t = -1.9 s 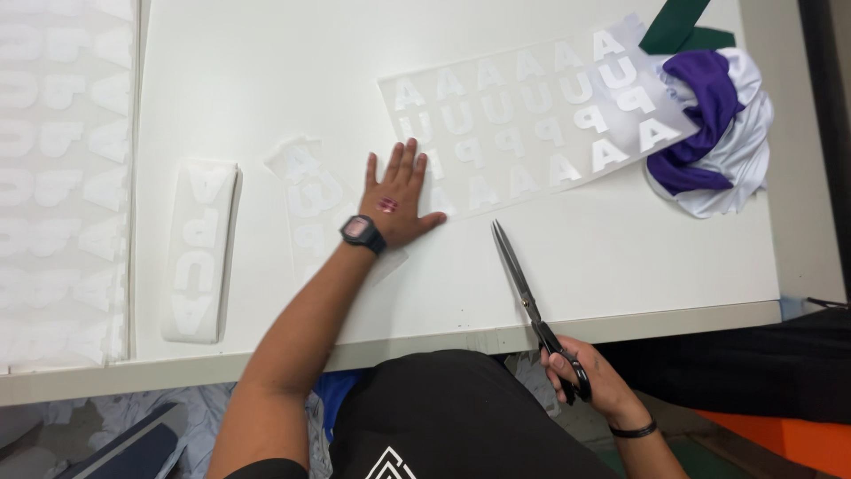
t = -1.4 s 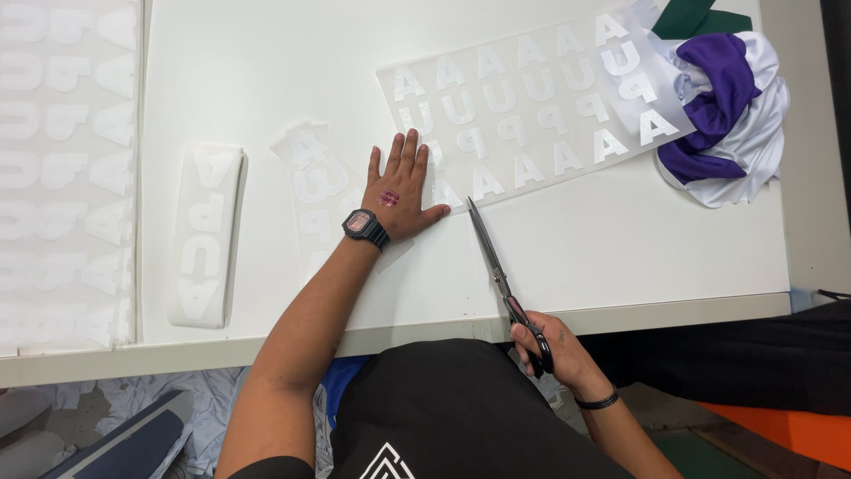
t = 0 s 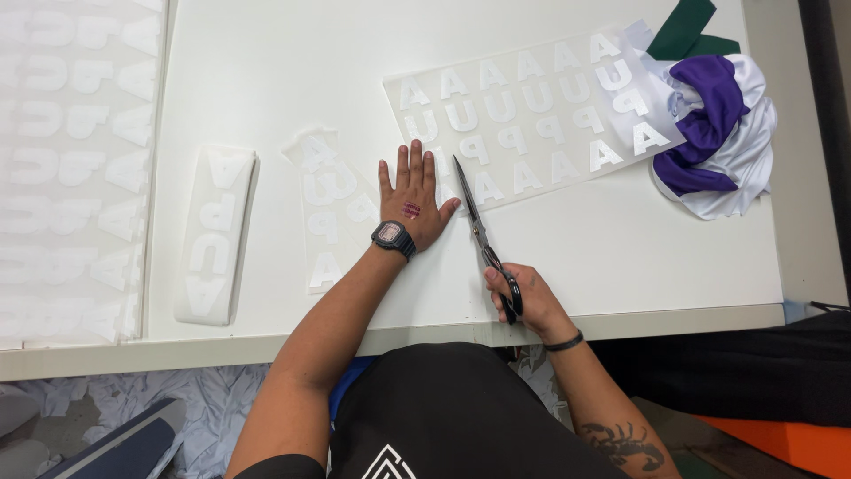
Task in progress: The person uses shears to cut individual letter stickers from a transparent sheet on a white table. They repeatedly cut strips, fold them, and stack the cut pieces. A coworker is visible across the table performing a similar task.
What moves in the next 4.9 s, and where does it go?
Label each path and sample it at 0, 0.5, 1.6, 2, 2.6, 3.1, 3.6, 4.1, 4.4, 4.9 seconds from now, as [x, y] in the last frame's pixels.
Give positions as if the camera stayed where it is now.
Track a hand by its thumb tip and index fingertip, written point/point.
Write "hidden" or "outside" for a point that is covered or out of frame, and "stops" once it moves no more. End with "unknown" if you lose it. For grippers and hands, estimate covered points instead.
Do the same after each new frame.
black-handled shears: [487, 249] [464, 174] [544, 298] [537, 280] [532, 271] [521, 229] [505, 177] [499, 155] [566, 283] [543, 305]
transparent letter sticker sheet: [529, 120] [527, 115] [549, 113] [547, 108] [545, 111] [544, 112] [540, 110] [561, 98] [566, 98] [544, 138]
left hand: [456, 200]/[427, 153] [456, 198]/[426, 150] [491, 200]/[466, 151] [489, 199]/[466, 150] [490, 200]/[467, 150] [490, 199]/[467, 149] [492, 199]/[467, 148] [445, 230]/[423, 175] [510, 186]/[489, 136] [491, 213]/[480, 163]
right hand: [487, 266]/[491, 290] [457, 183]/[466, 211] [548, 324]/[550, 344] [540, 303]/[542, 325] [534, 290]/[534, 312] [524, 245]/[526, 270] [505, 189]/[510, 217] [517, 175]/[508, 203] [576, 314]/[564, 327] [548, 331]/[548, 352]

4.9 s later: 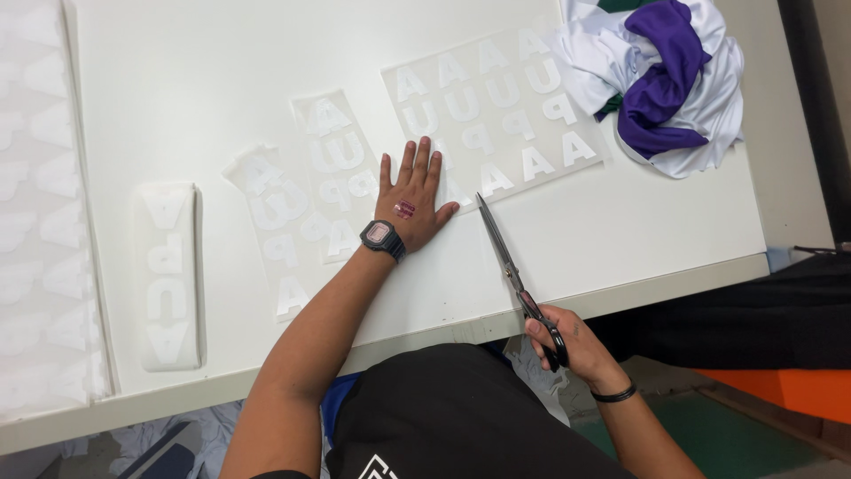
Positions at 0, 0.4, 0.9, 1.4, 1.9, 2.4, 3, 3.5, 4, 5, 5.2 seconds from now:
black-handled shears: [520, 290] [514, 287] [509, 277] [493, 237] [471, 183] [457, 146] [541, 309] [534, 310] [529, 306] [510, 248] [505, 223]
transparent letter sticker sheet: [492, 120] [491, 118] [492, 117] [493, 116] [489, 115] [493, 76] [490, 102] [497, 132] stops
AUPA sticker strip: hidden hidden hidden hidden hidden [404, 162] [379, 168] stops
left hand: [455, 203]/[436, 151] [454, 204]/[436, 152] [456, 205]/[436, 150] [457, 203]/[436, 149] [458, 204]/[436, 149] [432, 229]/[410, 172] [486, 206]/[478, 167] [475, 209]/[466, 171] [476, 210]/[460, 169] [481, 207]/[457, 160] [481, 207]/[457, 160]
right hand: [527, 318]/[531, 336] [519, 314]/[525, 334] [512, 302]/[518, 323] [494, 256]/[498, 278] [473, 197]/[478, 223] [468, 160]/[467, 190] [549, 344]/[547, 357] [539, 342]/[543, 361] [533, 335]/[538, 355] [512, 269]/[514, 292] [508, 245]/[510, 269]

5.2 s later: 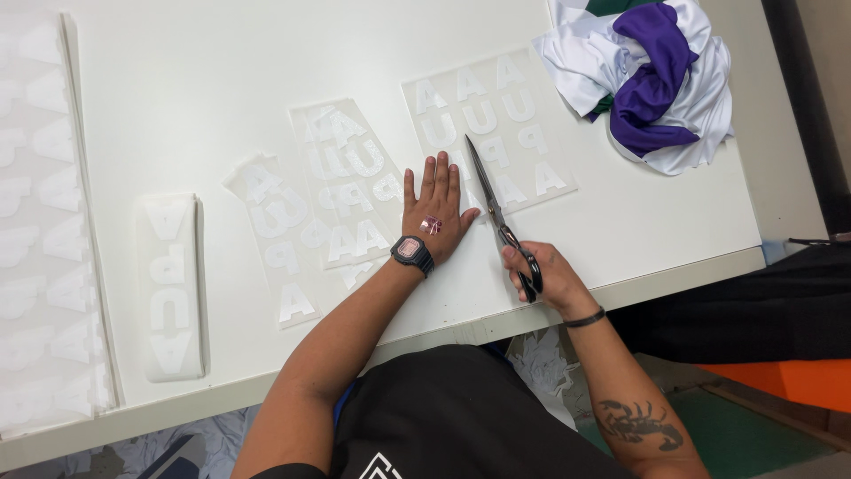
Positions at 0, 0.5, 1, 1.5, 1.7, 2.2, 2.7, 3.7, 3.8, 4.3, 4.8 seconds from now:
black-handled shears: [501, 225] [473, 146] [555, 263] [551, 316] [545, 303] [541, 299] [539, 302] [518, 233] [514, 213] [494, 128] [583, 319]
transparent letter sticker sheet: [488, 136] [486, 127] [505, 130] [484, 143] [486, 142] [485, 142] [490, 143] [488, 140] [487, 140] [511, 127] [512, 132]
left hand: [477, 209]/[453, 164] [475, 211]/[451, 165] [482, 199]/[460, 153] [483, 212]/[462, 154] [483, 211]/[462, 155] [482, 212]/[462, 154] [500, 213]/[470, 157] [499, 211]/[472, 155] [499, 211]/[472, 155] [496, 215]/[470, 156] [531, 200]/[521, 149]
right hand: [505, 246]/[508, 269] [475, 157]/[481, 185] [577, 300]/[558, 311] [558, 347]/[562, 364] [549, 333]/[554, 351] [545, 329]/[550, 348] [543, 330]/[550, 351] [523, 252]/[524, 277] [516, 230]/[518, 256] [498, 137]/[498, 168] [592, 348]/[584, 362]

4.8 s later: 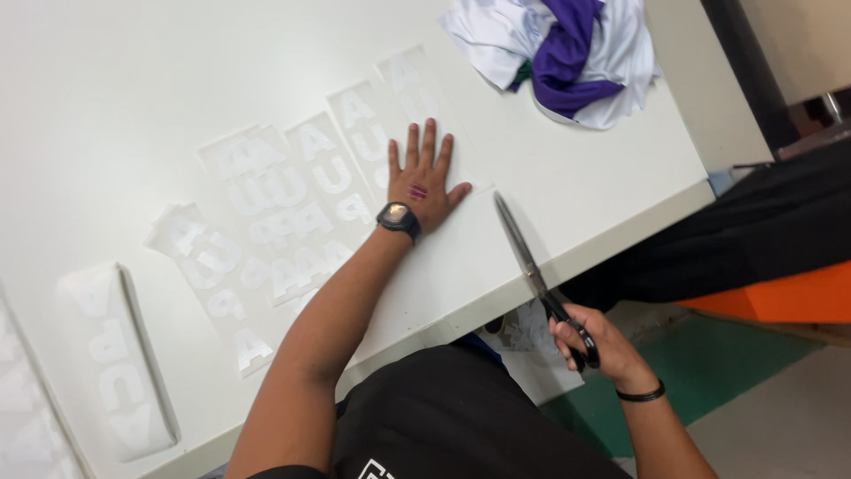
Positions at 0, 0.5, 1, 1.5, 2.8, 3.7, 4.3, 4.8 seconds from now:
black-handled shears: [544, 291] [532, 282] [529, 276] [528, 275] [463, 142] [575, 179] [516, 181] [516, 181]
transparent letter sticker sheet: [431, 120] [430, 124] [431, 122] [428, 123] [425, 126] [430, 138] [424, 133] hidden
left hand: [469, 183]/[448, 133] [466, 190]/[444, 135] [466, 189]/[444, 134] [472, 184]/[441, 137] [473, 183]/[444, 134] [506, 275]/[510, 269] [248, 351]/[202, 339] [311, 250]/[272, 223]
right hand: [555, 320]/[554, 333] [534, 309]/[544, 327] [530, 304]/[539, 322] [528, 304]/[539, 324] [470, 150]/[481, 175] [570, 222]/[603, 214] [432, 165]/[434, 123] [331, 264]/[322, 218]

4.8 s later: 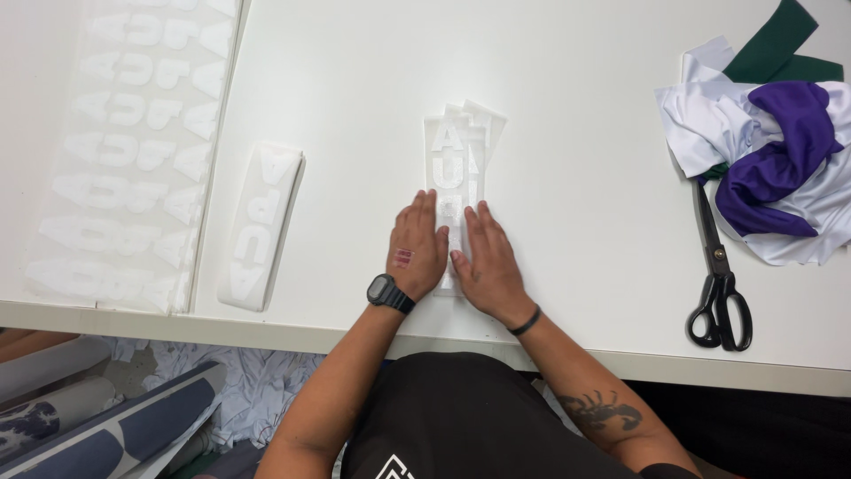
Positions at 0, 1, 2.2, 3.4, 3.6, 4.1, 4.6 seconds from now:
stack of letter sticker strips: [455, 193] [459, 206] [455, 212] [461, 193] [461, 186] [460, 186] [457, 194]
left hand: [445, 229]/[427, 191] [414, 271]/[408, 199] [393, 248]/[398, 164] [430, 235]/[392, 160] [426, 220]/[382, 153] [395, 219]/[406, 144] [385, 216]/[403, 159]
right hand: [458, 250]/[472, 208] [499, 232]/[465, 153] [512, 247]/[554, 186] [500, 225]/[546, 180] [500, 224]/[549, 175] [528, 222]/[506, 144] [527, 227]/[509, 161]

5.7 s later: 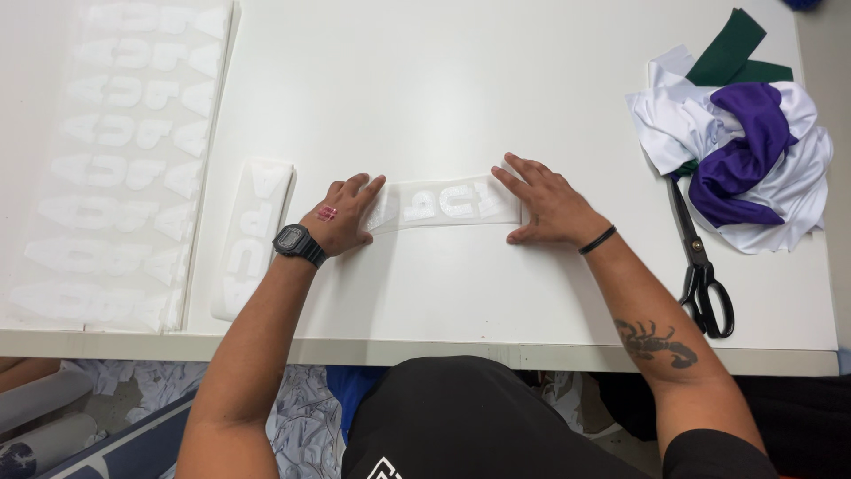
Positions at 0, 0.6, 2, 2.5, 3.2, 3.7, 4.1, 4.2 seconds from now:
stack of letter sticker strips: [440, 202] [440, 205] [439, 203] [439, 205] [447, 233] [430, 233] stops
left hand: [370, 245]/[382, 177] [376, 238]/[375, 174] [381, 238]/[376, 201] [380, 236]/[374, 208] [392, 175]/[453, 165] [397, 165]/[441, 143] [405, 180]/[437, 148] [406, 188]/[437, 151]
right hand: [508, 240]/[494, 168] [508, 222]/[509, 169] [499, 186]/[509, 186] [495, 188]/[500, 191] [469, 288]/[466, 283] [446, 318]/[443, 312] [437, 298]/[436, 297] [437, 297]/[438, 296]

